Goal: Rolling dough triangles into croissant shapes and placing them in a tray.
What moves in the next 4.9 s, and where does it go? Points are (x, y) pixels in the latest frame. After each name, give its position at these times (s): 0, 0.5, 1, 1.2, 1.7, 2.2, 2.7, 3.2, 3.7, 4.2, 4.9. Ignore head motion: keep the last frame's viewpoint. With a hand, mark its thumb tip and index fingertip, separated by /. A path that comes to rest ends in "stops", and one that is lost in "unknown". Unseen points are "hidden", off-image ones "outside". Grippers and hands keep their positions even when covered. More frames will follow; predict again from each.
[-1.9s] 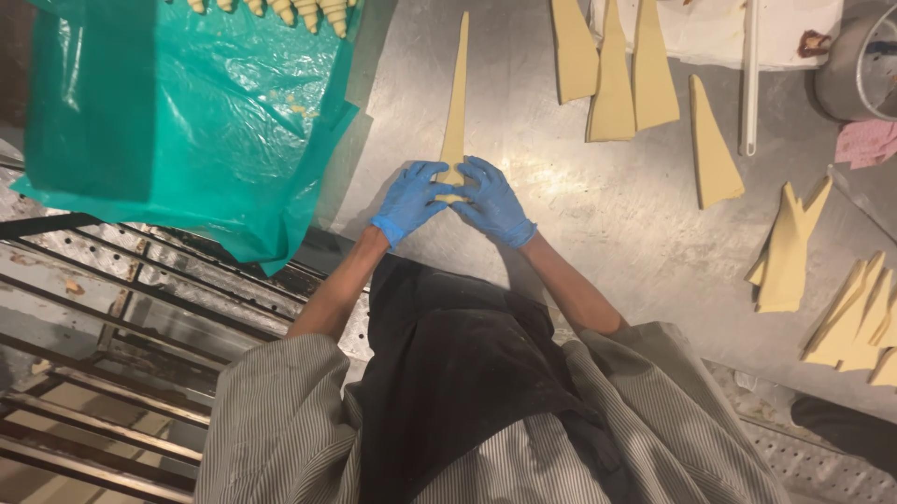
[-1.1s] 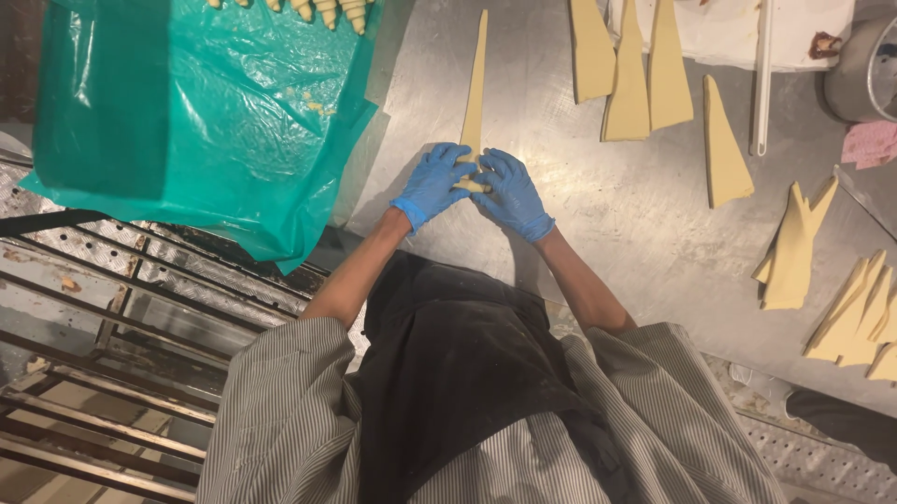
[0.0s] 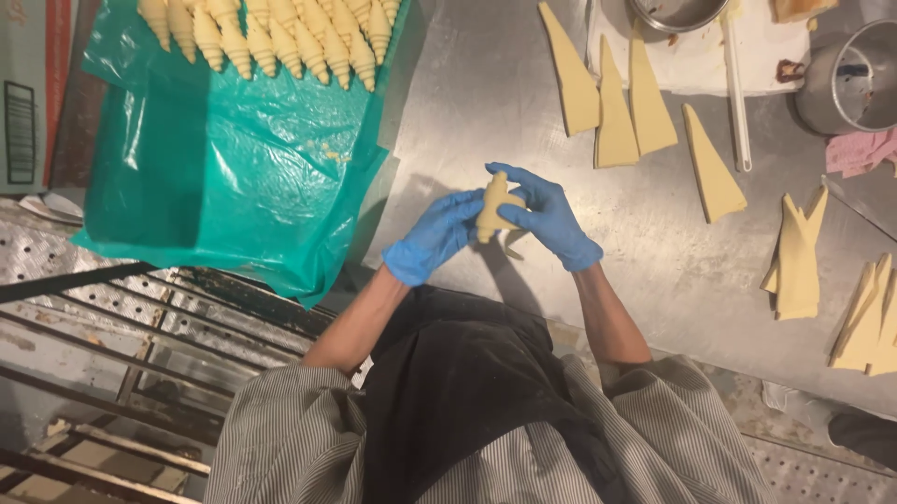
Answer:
dough triangle for croissant: (496, 209) (511, 242) (516, 253) (522, 255) (536, 251) (545, 253) (552, 258) (546, 258) (547, 258) (551, 256) (555, 258)
left hand: (475, 203)/(490, 196) (498, 253)/(513, 223) (507, 258)/(518, 218) (510, 267)/(522, 225) (518, 257)/(529, 226) (532, 267)/(542, 233) (537, 272)/(547, 240) (535, 270)/(542, 237) (539, 272)/(546, 235) stops
right hand: (499, 211)/(493, 167) (514, 249)/(511, 184) (529, 260)/(525, 188) (532, 261)/(528, 188) (545, 263)/(543, 191) (553, 270)/(549, 195) (562, 273)/(558, 198) (558, 277)/(556, 201) (555, 272)/(556, 197) (559, 271)/(562, 196) (564, 276)/(572, 198)

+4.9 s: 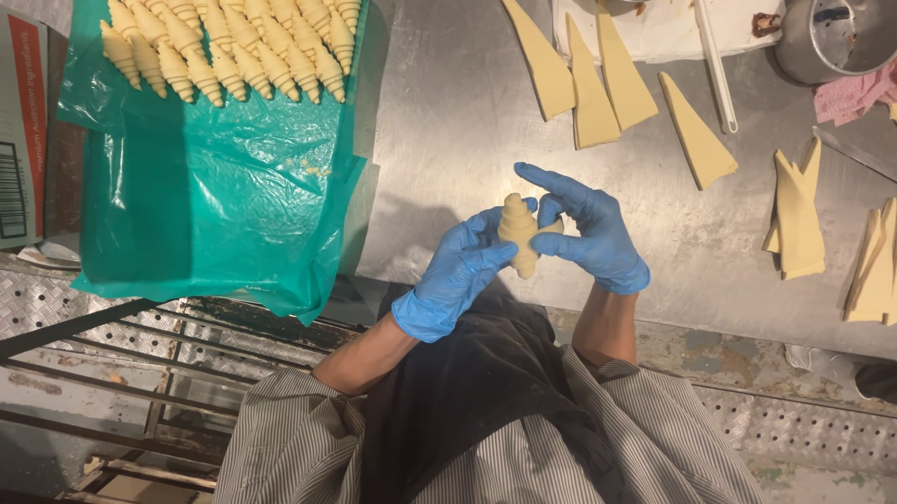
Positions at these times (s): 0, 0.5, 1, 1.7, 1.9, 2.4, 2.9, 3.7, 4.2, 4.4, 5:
dough triangle for croissant: (520, 234) (524, 233) (525, 230) (525, 228) (524, 227) (523, 224) (517, 220) (396, 205) (100, 62) (110, 50) (95, 70)
left hand: (508, 248)/(517, 214) (507, 242)/(517, 211) (512, 245)/(523, 211) (511, 245)/(518, 207) (512, 247)/(521, 207) (504, 241)/(511, 206) (507, 243)/(511, 208) (381, 216)/(386, 194) (119, 64)/(88, 62) (123, 51)/(104, 56) (134, 93)/(110, 80)
right hand: (529, 250)/(528, 172) (537, 242)/(540, 168) (536, 235)/(538, 167) (539, 237)/(548, 167) (537, 236)/(544, 167) (540, 229)/(550, 163) (536, 224)/(545, 162) (413, 190)/(404, 164) (477, 139)/(461, 133) (505, 148)/(489, 142) (563, 112)/(593, 94)

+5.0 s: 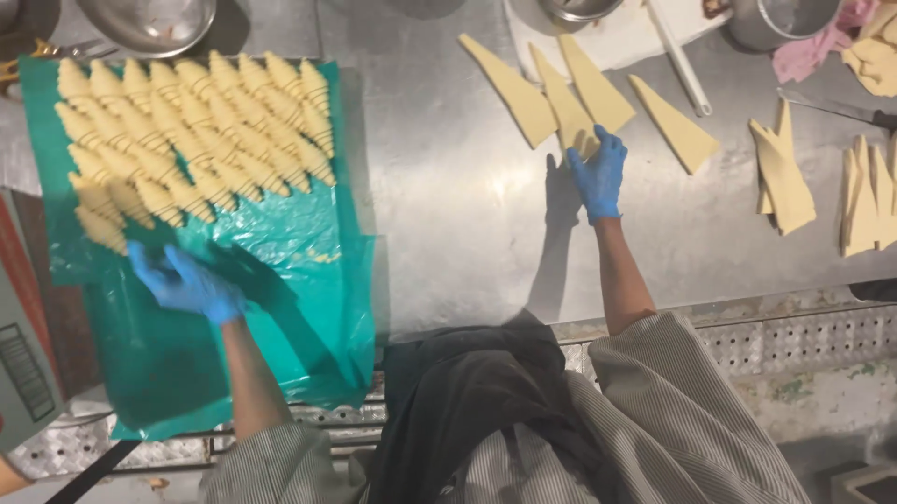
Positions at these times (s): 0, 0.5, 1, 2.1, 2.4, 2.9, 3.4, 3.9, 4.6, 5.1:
dough triangle for croissant: (568, 112) (566, 111) (560, 103) (467, 254) (464, 249) (464, 259) (463, 251) (458, 224) (456, 206) (473, 222)
left hand: (167, 248)/(141, 242) (365, 266)/(377, 277) (459, 268)/(452, 253) (468, 284)/(468, 272) (477, 280)/(468, 272) (510, 325)/(493, 301) (517, 318)/(488, 277) (521, 316)/(492, 276) (522, 311)/(493, 271) (499, 311)/(457, 277)
right hand: (571, 150)/(597, 128) (588, 145)/(605, 144) (579, 82)/(607, 48) (455, 229)/(439, 240) (451, 216)/(439, 216) (447, 233)/(442, 235) (439, 206)/(434, 212) (413, 121)/(409, 133) (395, 53)/(400, 62) (491, 166)/(486, 147)

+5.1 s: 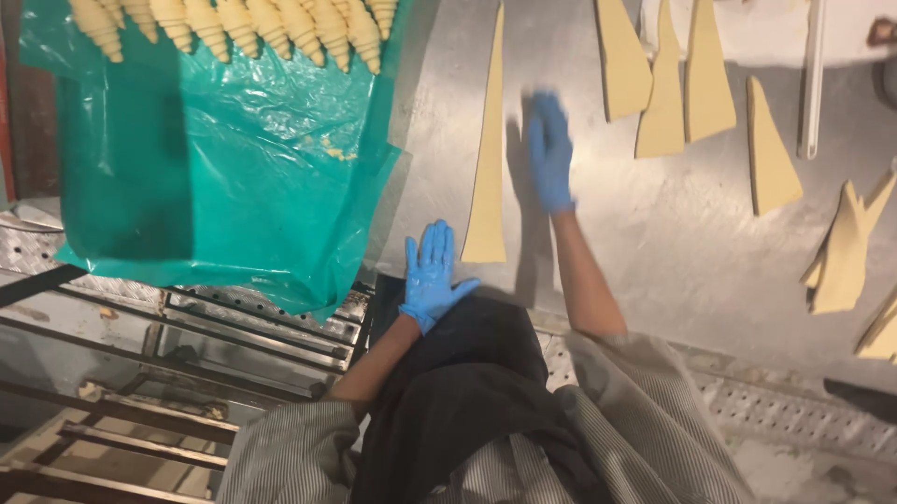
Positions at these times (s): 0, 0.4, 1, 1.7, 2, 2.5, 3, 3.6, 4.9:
dough triangle for croissant: (488, 175) (488, 175) (467, 192) (468, 185) (465, 180) (465, 179) (467, 178) (468, 179) (475, 182)
left hand: (477, 279)/(448, 228) (484, 296)/(462, 234) (477, 315)/(464, 256) (482, 301)/(467, 238) (483, 294)/(464, 230) (483, 292)/(464, 228) (471, 256)/(464, 219) (464, 239)/(467, 226) (469, 228)/(477, 214)
right hand: (534, 122)/(538, 97) (489, 280)/(513, 247) (465, 292)/(472, 256) (463, 271)/(474, 235) (465, 266)/(473, 230) (465, 265)/(473, 229) (475, 242)/(473, 227) (473, 242)/(470, 228) (474, 233)/(475, 211)

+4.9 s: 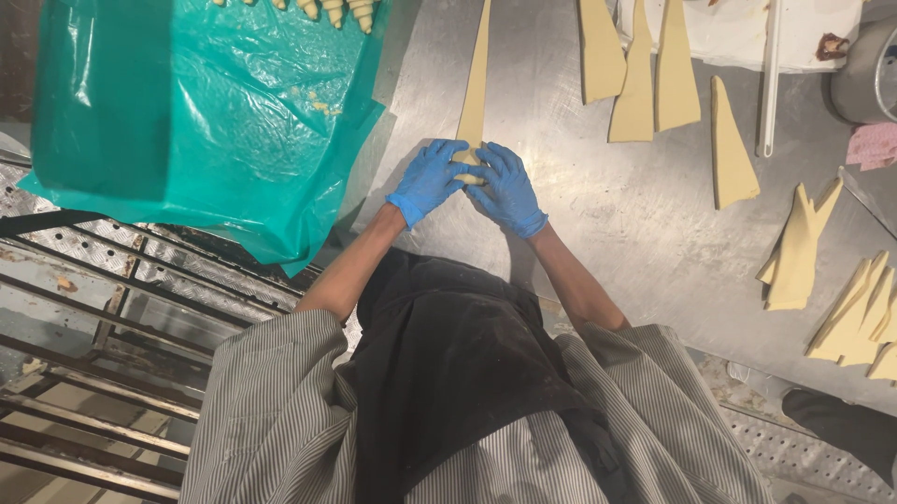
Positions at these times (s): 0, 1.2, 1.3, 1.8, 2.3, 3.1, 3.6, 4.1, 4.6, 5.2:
dough triangle for croissant: (469, 144) (482, 202) (482, 205) (465, 224) (460, 221) (466, 214) (470, 218) (472, 219) stops
left hand: (461, 186)/(470, 172) (461, 194)/(476, 176) (463, 206)/(474, 183) (448, 225)/(462, 192) (445, 230)/(461, 192) (447, 229)/(464, 192) (448, 230)/(464, 193) (451, 230)/(467, 192) (453, 235)/(470, 194) (457, 233)/(473, 197)
right hand: (466, 189)/(469, 164) (474, 219)/(472, 134) (470, 225)/(471, 136) (464, 241)/(451, 149) (457, 242)/(442, 149) (465, 237)/(452, 150) (471, 238)/(459, 151) (475, 243)/(466, 152) (476, 247)/(466, 157) (481, 243)/(475, 158)

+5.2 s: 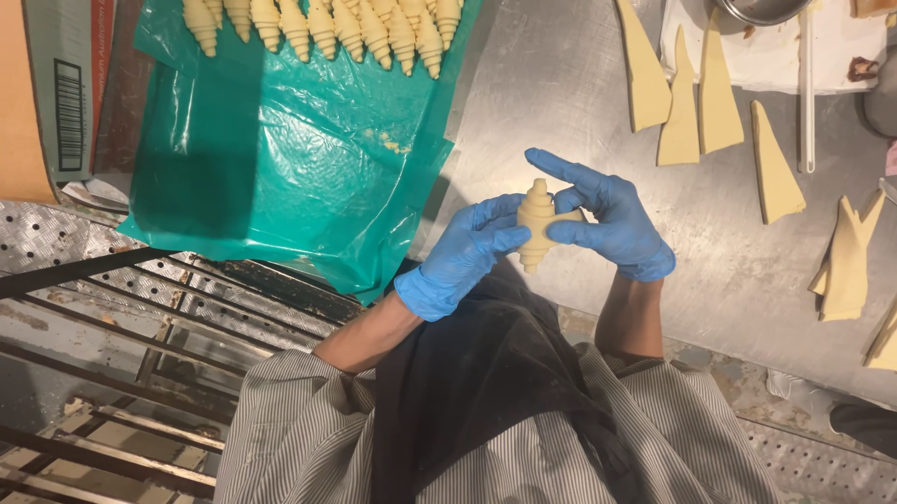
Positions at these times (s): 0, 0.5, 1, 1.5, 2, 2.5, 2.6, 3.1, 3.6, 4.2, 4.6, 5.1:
dough triangle for croissant: (538, 224) (538, 226) (538, 225) (537, 224) (539, 222) (541, 217) (542, 214) (545, 210) (542, 206) (473, 176) (217, 19) (216, 16)
left hand: (523, 233)/(533, 201) (525, 236)/(535, 201) (530, 236)/(537, 198) (530, 234)/(537, 199) (531, 237)/(541, 198) (533, 229)/(546, 187) (533, 231)/(542, 186) (532, 227)/(539, 185) (534, 227)/(541, 182) (462, 192)/(468, 158) (233, 19)/(209, 6) (227, 35)/(192, 22)
right hand: (548, 239)/(539, 163) (545, 239)/(543, 157) (545, 235)/(541, 155) (546, 230)/(544, 152) (550, 218)/(554, 146) (555, 216)/(562, 141) (554, 215)/(564, 140) (561, 214)/(575, 139) (559, 208)/(575, 135) (489, 169)/(463, 116) (533, 141)/(520, 124) (599, 156)/(592, 137)

